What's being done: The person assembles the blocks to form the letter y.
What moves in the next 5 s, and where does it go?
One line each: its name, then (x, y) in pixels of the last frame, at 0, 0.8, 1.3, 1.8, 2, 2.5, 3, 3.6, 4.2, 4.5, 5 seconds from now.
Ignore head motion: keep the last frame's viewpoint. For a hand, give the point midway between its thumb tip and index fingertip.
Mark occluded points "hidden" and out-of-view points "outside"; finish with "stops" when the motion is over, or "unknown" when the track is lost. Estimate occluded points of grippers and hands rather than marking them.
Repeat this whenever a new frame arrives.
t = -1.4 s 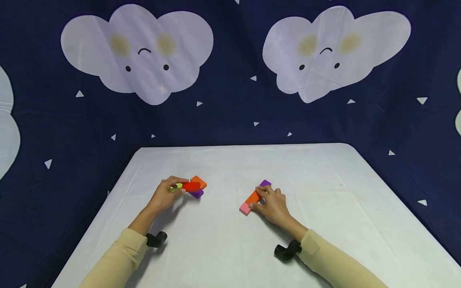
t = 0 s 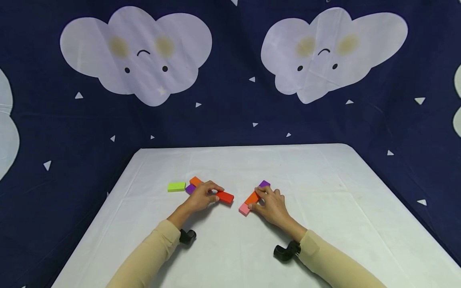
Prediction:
red rectangular block: (225, 197) (232, 201) (232, 202) (232, 201) (232, 201) (232, 201) (234, 200) stops
left hand: (222, 195) (229, 199) (227, 196) (227, 197) (228, 197) (230, 197) (233, 195) (235, 194) (233, 191) (221, 188) (192, 182)

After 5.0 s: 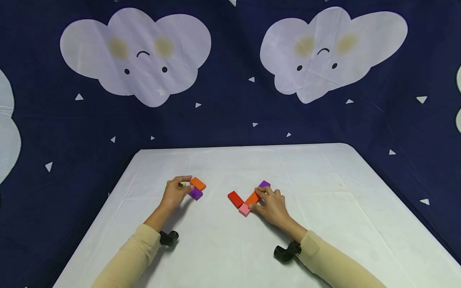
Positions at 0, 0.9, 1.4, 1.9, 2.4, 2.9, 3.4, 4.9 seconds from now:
lime green rectangular block: (181, 186) (181, 186) (177, 187) (176, 187) (183, 179) (206, 178) (221, 182) (225, 188)
left hand: (192, 182) (176, 184) (176, 186) (175, 186) (182, 178) (205, 177) (220, 182) (221, 181)

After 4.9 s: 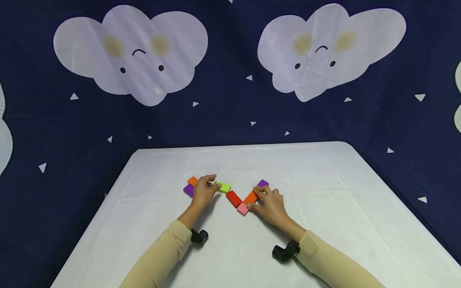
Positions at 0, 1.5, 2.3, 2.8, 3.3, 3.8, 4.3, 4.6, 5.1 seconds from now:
left hand: (219, 181) (220, 181) (224, 181) (223, 181) (212, 177) (190, 184) (187, 190) stops

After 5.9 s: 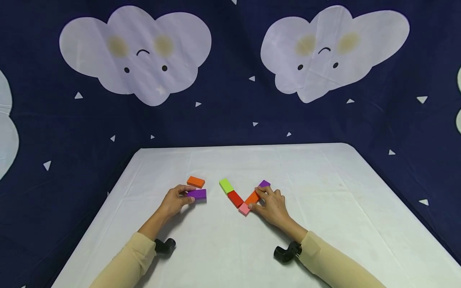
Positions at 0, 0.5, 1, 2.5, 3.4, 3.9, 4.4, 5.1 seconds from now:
purple rectangular block: (197, 194) (209, 203) (222, 212) (231, 220) (231, 221) (231, 221) (233, 221) (236, 220)
left hand: (195, 194) (208, 203) (220, 213) (231, 220) (230, 221) (230, 222) (233, 222) (236, 222)

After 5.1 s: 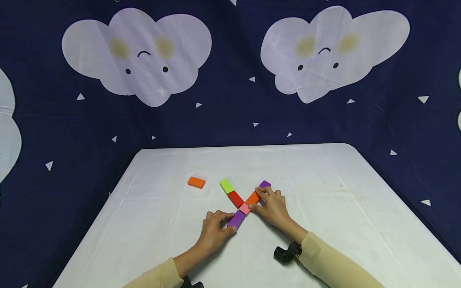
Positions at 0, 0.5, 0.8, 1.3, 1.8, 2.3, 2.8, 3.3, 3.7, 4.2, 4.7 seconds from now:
left hand: (236, 222) (237, 223) (236, 222) (227, 212) (209, 190) (198, 181) (197, 180) (194, 183) (194, 184) (194, 185) (195, 188)

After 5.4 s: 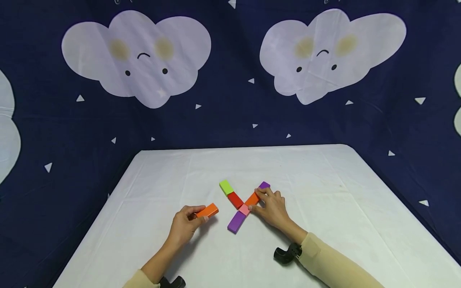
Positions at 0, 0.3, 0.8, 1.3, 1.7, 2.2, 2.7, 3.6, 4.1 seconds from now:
orange rectangular block: (207, 212) (211, 224) (217, 235) (219, 237) (220, 238) (220, 238) (219, 238) (222, 240) (225, 242)
left hand: (207, 214) (213, 225) (219, 237) (221, 239) (219, 234) (220, 235) (221, 239) (223, 241) (226, 244)

